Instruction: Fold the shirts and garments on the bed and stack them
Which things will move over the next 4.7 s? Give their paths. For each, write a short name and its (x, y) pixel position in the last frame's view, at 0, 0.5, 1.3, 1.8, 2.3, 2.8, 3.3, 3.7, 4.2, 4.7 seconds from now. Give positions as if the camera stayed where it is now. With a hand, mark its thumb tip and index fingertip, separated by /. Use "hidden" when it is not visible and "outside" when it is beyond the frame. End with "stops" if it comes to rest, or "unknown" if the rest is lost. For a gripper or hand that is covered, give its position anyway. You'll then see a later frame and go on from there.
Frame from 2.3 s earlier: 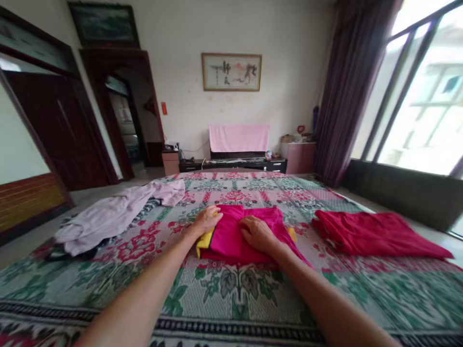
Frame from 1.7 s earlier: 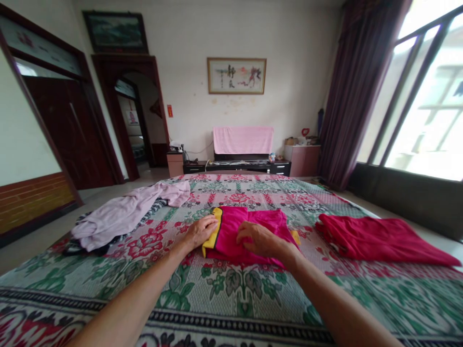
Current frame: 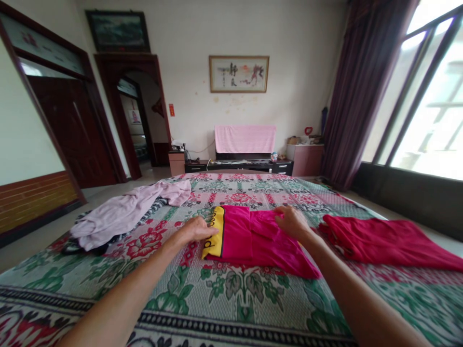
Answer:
magenta shirt with yellow trim: (253, 238) (257, 238) (220, 245) (219, 248) (219, 247) (217, 244) (238, 236) (236, 236) (235, 236) (239, 236)
left hand: (215, 230)/(203, 239) (219, 235)/(217, 236) (178, 222)/(185, 217) (176, 229)/(174, 229) (173, 231)/(172, 230) (178, 219)/(178, 218) (211, 202)/(213, 199) (216, 218)/(219, 214) (222, 230)/(224, 223) (209, 247)/(212, 246)

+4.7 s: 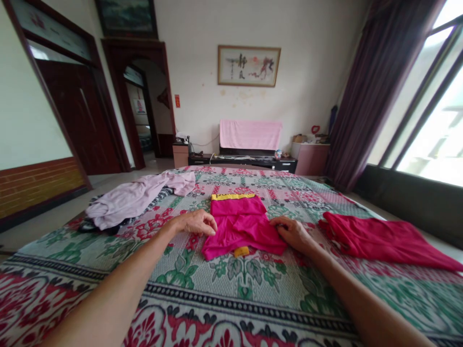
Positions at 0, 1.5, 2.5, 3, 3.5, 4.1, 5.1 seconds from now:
magenta shirt with yellow trim: (241, 227) (239, 233) (240, 213) (241, 223) (242, 231) stops
left hand: (213, 235)/(216, 235) (201, 234)/(208, 239) (215, 206)/(213, 198) (216, 214)/(215, 198) (216, 206)/(212, 212) (216, 211)/(215, 207) (226, 221)/(238, 219)
right hand: (281, 229)/(270, 226) (288, 247)/(280, 248) (265, 205)/(266, 208) (263, 215)/(264, 204) (269, 206)/(268, 212) (265, 214)/(262, 215) (250, 218)/(246, 215)

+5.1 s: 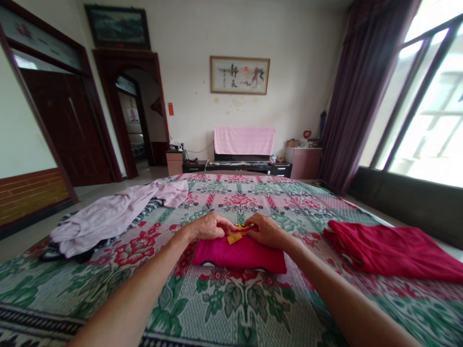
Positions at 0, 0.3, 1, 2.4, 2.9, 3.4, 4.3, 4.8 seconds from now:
magenta shirt with yellow trim: (240, 252) (239, 252) (240, 254) (240, 249) (241, 249) (239, 245) (240, 248) (239, 237)
left hand: (222, 236)/(236, 232) (222, 239)/(226, 238) (219, 247)/(228, 248) (213, 231)/(217, 224) (211, 227)/(213, 225) (209, 225)/(210, 224) (210, 227)/(211, 226) (211, 213)/(209, 203)
right hand: (249, 231)/(244, 227) (247, 229)/(237, 230) (238, 235)/(237, 241) (268, 225)/(269, 229) (259, 226)/(259, 228) (255, 221)/(255, 223) (258, 230)/(264, 233) (260, 217)/(261, 210)

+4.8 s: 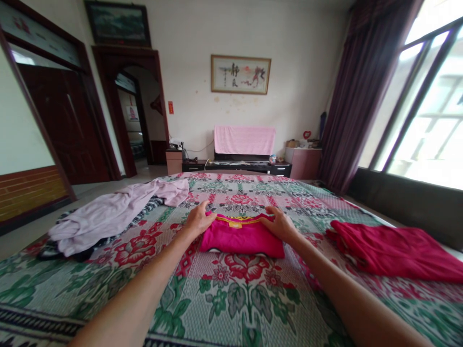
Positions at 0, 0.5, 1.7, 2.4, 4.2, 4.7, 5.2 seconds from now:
magenta shirt with yellow trim: (241, 237) (241, 238) (241, 237) (241, 236) (417, 231) outside (454, 253)
left hand: (213, 212)/(210, 202) (234, 227)/(228, 216) (237, 241)/(231, 224) (211, 230)/(207, 233) (363, 244)/(358, 219) (345, 260)/(354, 260) (362, 264)/(374, 265)
right hand: (262, 216)/(264, 209) (252, 228)/(247, 222) (249, 241)/(249, 227) (269, 231)/(270, 234) (439, 221)/(416, 212) (353, 232)/(351, 230) (369, 240)/(361, 236)

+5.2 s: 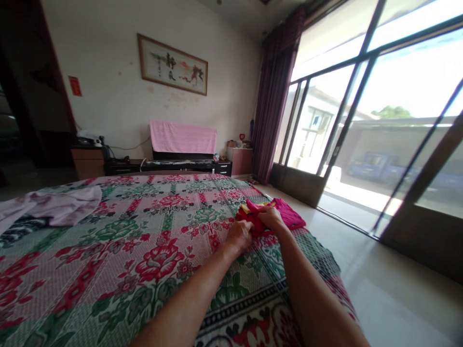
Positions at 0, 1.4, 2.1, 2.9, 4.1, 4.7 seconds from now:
magenta shirt with yellow trim: (276, 213) (257, 228) stops
pale pink garment: (42, 207) (42, 207) (42, 207) outside (12, 285) (24, 280)
left hand: (250, 232)/(257, 231) (95, 259)/(103, 256) outside (36, 258)/(58, 233) (39, 270)/(50, 241) (40, 269)/(56, 244)
right hand: (258, 215)/(255, 213) (182, 242)/(175, 239) (166, 248)/(161, 249) (167, 248)/(162, 249) (138, 267)/(128, 251) (142, 270)/(129, 267)

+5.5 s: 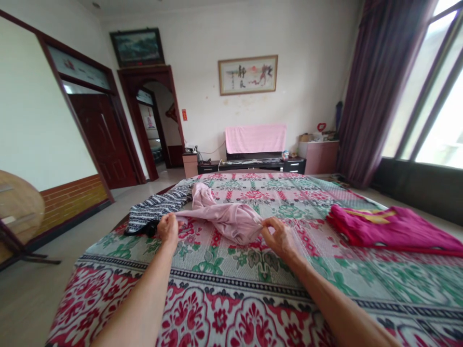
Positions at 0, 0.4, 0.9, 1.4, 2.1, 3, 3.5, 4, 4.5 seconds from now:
pale pink garment: (226, 217) (220, 219) (215, 217) (217, 216) (218, 215) (213, 227) (225, 232) (221, 230) (232, 234)
left hand: (173, 215)/(174, 213) (177, 215)/(177, 211) (197, 228)/(199, 208) (199, 227)/(206, 219) (206, 221)/(210, 217) (217, 228)/(222, 225) (194, 217)/(197, 212) (195, 223)/(201, 220) (194, 221)/(196, 222)
right hand: (267, 227)/(263, 228) (271, 226)/(266, 223) (243, 240)/(239, 222) (246, 237)/(241, 230) (239, 233)/(238, 230) (228, 243)/(232, 257) (276, 234)/(279, 239) (252, 255)/(243, 247) (272, 244)/(268, 242)

